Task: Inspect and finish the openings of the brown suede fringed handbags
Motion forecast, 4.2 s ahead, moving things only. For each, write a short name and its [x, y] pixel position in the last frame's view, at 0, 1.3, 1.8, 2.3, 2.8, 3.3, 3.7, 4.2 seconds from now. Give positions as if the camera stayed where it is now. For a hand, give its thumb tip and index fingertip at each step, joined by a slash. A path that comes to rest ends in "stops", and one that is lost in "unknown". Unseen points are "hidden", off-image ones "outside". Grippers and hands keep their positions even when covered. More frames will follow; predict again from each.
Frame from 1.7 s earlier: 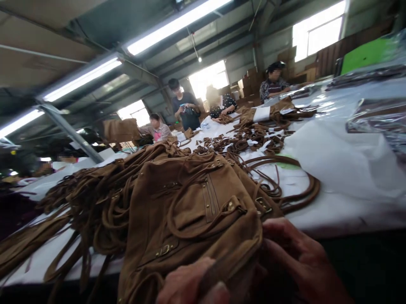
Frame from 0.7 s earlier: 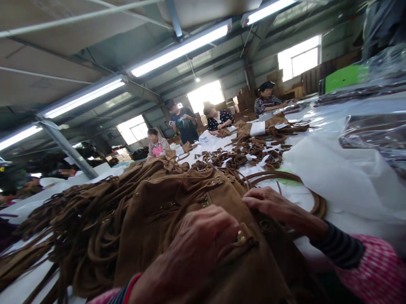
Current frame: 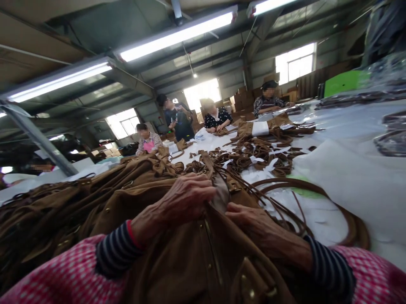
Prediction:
brown suede fringed handbag: [197, 247] [186, 257] [184, 256] [191, 252] [186, 253] [185, 248] [184, 247] [184, 252]
left hand: [206, 196]/[204, 208] [193, 227]/[193, 234] [197, 222]/[194, 232] [195, 211]/[190, 222] [190, 212]/[192, 219] [192, 210]/[194, 218] [190, 209]/[189, 220] [194, 210]/[193, 219]
right hand: [228, 228]/[232, 233] [229, 207]/[223, 209] [211, 207]/[211, 210] [203, 207]/[206, 205] [208, 211]/[208, 209] [216, 212]/[212, 205] [204, 208]/[207, 210] [208, 204]/[208, 208]

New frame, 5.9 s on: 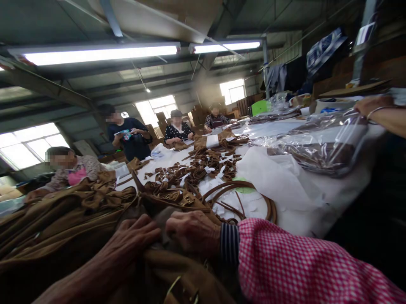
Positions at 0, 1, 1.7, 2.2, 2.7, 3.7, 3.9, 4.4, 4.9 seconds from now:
brown suede fringed handbag: [146, 258] [139, 289] [145, 283] outside [123, 295] [125, 300] outside outside outside
small light green sticker: hidden hidden [248, 182] [161, 239] hidden hidden hidden hidden hidden
left hand: [141, 259]/[159, 246] [147, 264]/[162, 256] [150, 254]/[161, 252] [149, 250]/[158, 249] [148, 251]/[155, 251] [151, 264]/[155, 259] [147, 266]/[156, 256] [146, 268]/[155, 257] [148, 301]/[157, 261]
right hand: [175, 233]/[173, 233] [245, 189]/[247, 191] [245, 183]/[251, 186] [163, 236]/[169, 242] [160, 238]/[161, 241] [168, 256]/[158, 264] [178, 245]/[159, 233] [182, 242]/[164, 236] [171, 266]/[172, 263]

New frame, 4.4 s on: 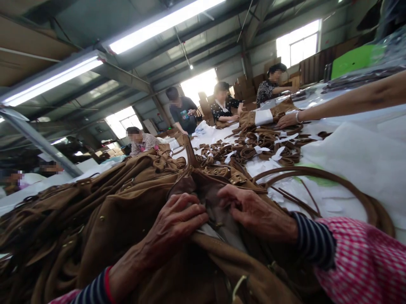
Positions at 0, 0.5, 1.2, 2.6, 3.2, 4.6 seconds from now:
brown suede fringed handbag: [187, 247] [192, 257] [196, 247] [189, 204] [208, 230] [200, 206]
left hand: [203, 224]/[210, 218] [208, 252]/[212, 222] [201, 195]/[200, 195] [202, 193]/[205, 199] [203, 199]/[209, 199] [201, 190]/[205, 196]
right hand: [234, 213]/[217, 203] [222, 229]/[222, 227] [215, 196]/[213, 200] [210, 186]/[205, 181] [276, 165]/[274, 168] [345, 205]/[359, 207]

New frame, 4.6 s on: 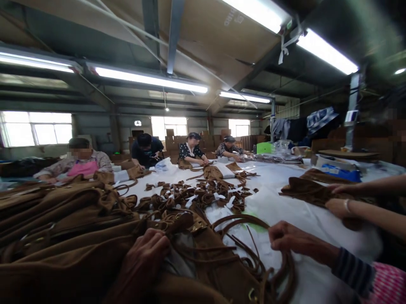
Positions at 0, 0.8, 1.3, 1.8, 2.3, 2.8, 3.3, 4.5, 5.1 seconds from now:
brown suede fringed handbag: [159, 266] outside outside outside outside outside outside [136, 290] [143, 276]
left hand: [164, 242]/[166, 251] [171, 248]/[169, 253] [170, 243]/[166, 253] [165, 248]/[163, 259] [167, 249]/[163, 258] [168, 247]/[171, 255] [176, 239]/[180, 242] [180, 252]/[180, 257] [179, 255]/[176, 266]
right hand: [276, 248]/[282, 249] [242, 241]/[244, 245] [222, 242]/[227, 247] [183, 273]/[192, 272] [178, 266]/[188, 267] [182, 266]/[188, 268] [172, 253]/[174, 254] [181, 257]/[181, 255] [216, 201]/[209, 195]

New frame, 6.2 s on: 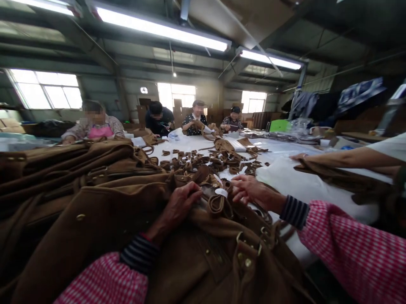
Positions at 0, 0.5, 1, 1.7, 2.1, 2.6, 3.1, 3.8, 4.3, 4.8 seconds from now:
brown suede fringed handbag: [184, 245] [183, 245] [183, 240] [185, 235] [187, 236] [191, 240] [189, 244] stops
rolled brown strap with white band: [219, 203] [217, 199] [218, 180] [219, 186] [224, 190] [221, 193] hidden hidden hidden hidden
left hand: [203, 191]/[201, 197] [203, 191]/[201, 197] [201, 190]/[199, 196] [200, 191]/[199, 197] [201, 192]/[201, 198] [203, 193]/[203, 197] [205, 199]/[206, 201] stops
right hand: [231, 184]/[232, 185] [234, 212]/[226, 220] [220, 177]/[218, 173] [209, 181]/[216, 187] [210, 178]/[212, 184] [212, 194]/[210, 192] [220, 198]/[225, 203] [220, 196]/[221, 199] [227, 197]/[227, 195] [216, 193]/[218, 195]

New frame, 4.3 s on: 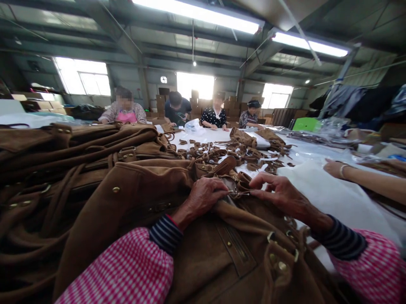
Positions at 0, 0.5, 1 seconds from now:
right hand: [250, 191]/[250, 189] [240, 185]/[240, 188] [230, 183]/[232, 185]

